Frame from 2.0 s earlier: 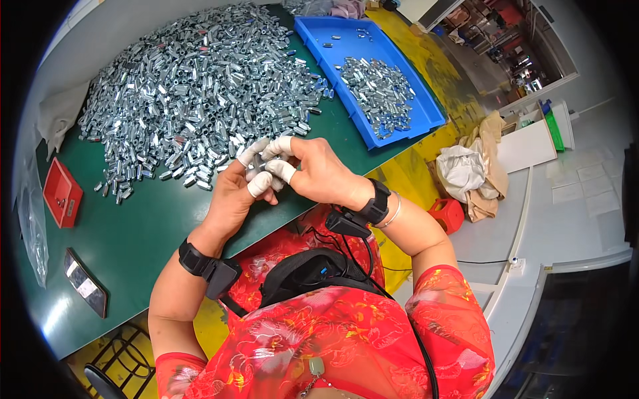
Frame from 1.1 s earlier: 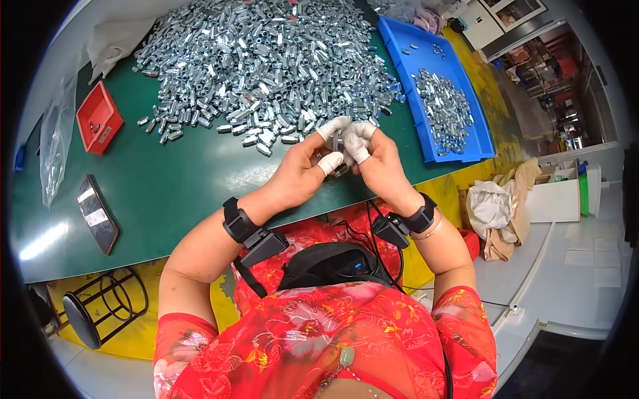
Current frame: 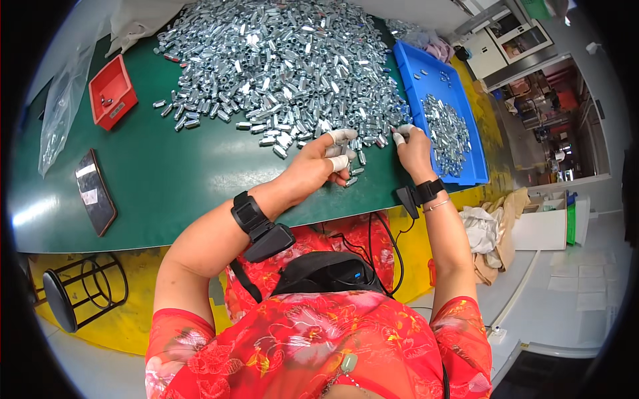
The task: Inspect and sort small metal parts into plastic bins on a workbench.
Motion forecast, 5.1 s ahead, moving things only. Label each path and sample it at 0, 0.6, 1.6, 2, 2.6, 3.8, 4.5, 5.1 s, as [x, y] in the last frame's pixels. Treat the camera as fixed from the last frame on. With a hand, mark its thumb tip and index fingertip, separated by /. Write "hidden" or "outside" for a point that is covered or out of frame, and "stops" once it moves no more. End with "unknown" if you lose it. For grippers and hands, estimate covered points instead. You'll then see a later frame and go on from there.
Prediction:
small grey metal ring gauge: [342, 150] [355, 155] [352, 154] [356, 159] [356, 158] [354, 151] [352, 158] [354, 160]
silver hex metal fitting: [394, 131] [363, 150] [358, 153] [363, 159] stops
left hand: [349, 153]/[355, 136] [351, 145]/[365, 151] [357, 168]/[364, 135] [361, 172]/[367, 138] [360, 164]/[364, 148] [356, 153]/[368, 154] [363, 173]/[367, 144] [363, 177]/[367, 140]
right hand: [400, 133]/[403, 130] [370, 153]/[372, 142] [365, 148]/[366, 154] [368, 154]/[365, 170] [372, 156]/[370, 158] [370, 159]/[371, 149] [367, 159]/[365, 153] [365, 154]/[363, 165]

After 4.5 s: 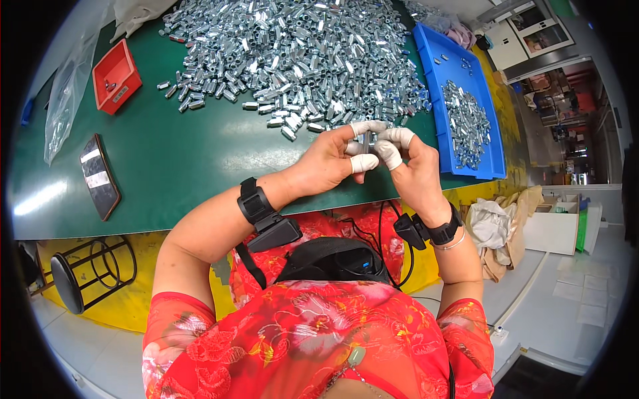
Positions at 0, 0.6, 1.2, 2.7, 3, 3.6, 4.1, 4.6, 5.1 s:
left hand: [376, 160]/[382, 129] [376, 164]/[383, 125] [369, 161]/[377, 133] [359, 122]/[377, 141] [376, 151]/[382, 124] [373, 158]/[379, 121] [373, 156]/[378, 119] [374, 162]/[378, 122] [377, 167]/[384, 125]
right hand: [381, 145]/[380, 139] [379, 139]/[377, 151] [381, 143]/[374, 163] [382, 141]/[382, 126] [382, 145]/[381, 138] [376, 137]/[376, 142] [376, 137]/[377, 135] [376, 136]/[375, 136] [380, 140]/[378, 160]

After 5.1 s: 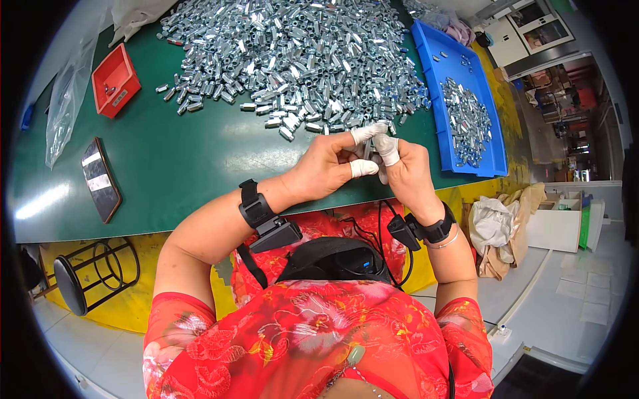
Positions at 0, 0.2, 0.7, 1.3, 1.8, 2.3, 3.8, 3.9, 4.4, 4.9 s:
small grey metal ring gauge: [366, 149] [365, 145] [365, 138] hidden hidden [366, 140] hidden hidden hidden [360, 132]
silver hex metal fitting: hidden hidden hidden hidden [408, 121] [376, 139] [417, 124] hidden hidden hidden
silver hex metal fitting: hidden hidden hidden hidden hidden hidden hidden hidden [405, 124] [373, 136]
left hand: [375, 166]/[381, 124] [373, 165]/[380, 124] [371, 154]/[381, 130] [354, 125]/[358, 109] [358, 124]/[358, 111] [365, 135]/[378, 131] [353, 121]/[362, 113] [356, 121]/[360, 111] [358, 123]/[367, 121] [368, 141]/[378, 126]
right hand: [378, 139]/[376, 159] [380, 137]/[377, 163] [380, 141]/[381, 139] [431, 130]/[433, 127] [410, 124]/[412, 124] [379, 144]/[379, 127] [428, 125]/[429, 122] [452, 120]/[455, 117] [398, 131]/[400, 118] [381, 139]/[380, 130]

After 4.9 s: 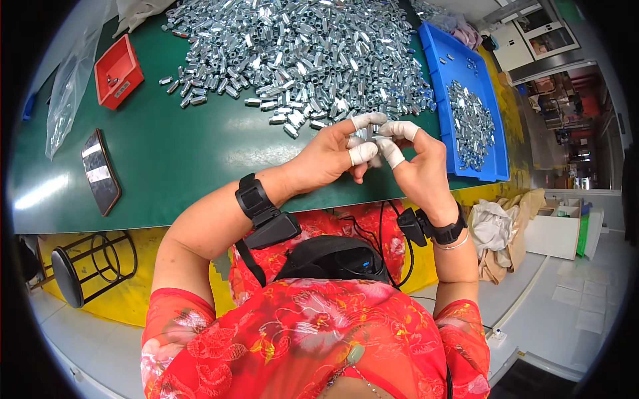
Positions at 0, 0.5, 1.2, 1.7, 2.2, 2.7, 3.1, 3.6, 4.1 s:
left hand: [376, 142]/[385, 127] [375, 139]/[379, 114] [364, 119]/[374, 118] [355, 113]/[356, 98] [363, 130]/[368, 121] [358, 117]/[362, 110] [366, 126]/[378, 131] [376, 149]/[381, 119] [366, 124]/[379, 119]
right hand: [388, 141]/[387, 131] [405, 124]/[386, 129] [429, 113]/[392, 117] [415, 115]/[393, 110] [411, 136]/[409, 128] [389, 139]/[391, 131] [378, 137]/[374, 124] [382, 133]/[382, 126] [403, 135]/[402, 127]

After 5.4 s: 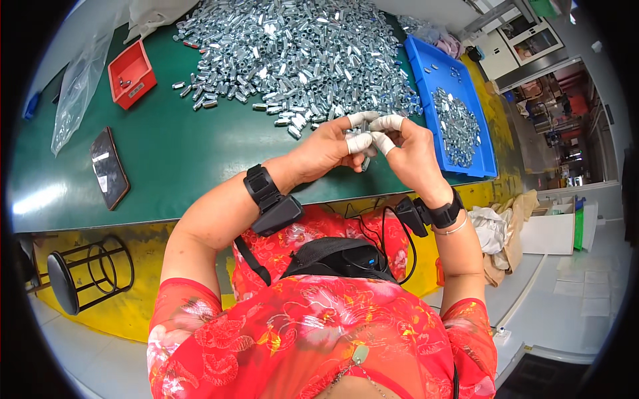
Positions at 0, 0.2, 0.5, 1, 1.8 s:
silver hex metal fitting: [365, 164] [365, 164] [365, 164] [365, 164] [369, 131]
left hand: [369, 131]/[379, 122] [369, 137]/[375, 116] [369, 145]/[376, 127] [351, 117]/[355, 111] [366, 135]/[372, 121]
right hand: [378, 133]/[376, 127] [374, 130]/[372, 128] [373, 140]/[372, 144] [382, 151]/[385, 145] [375, 133]/[373, 129]

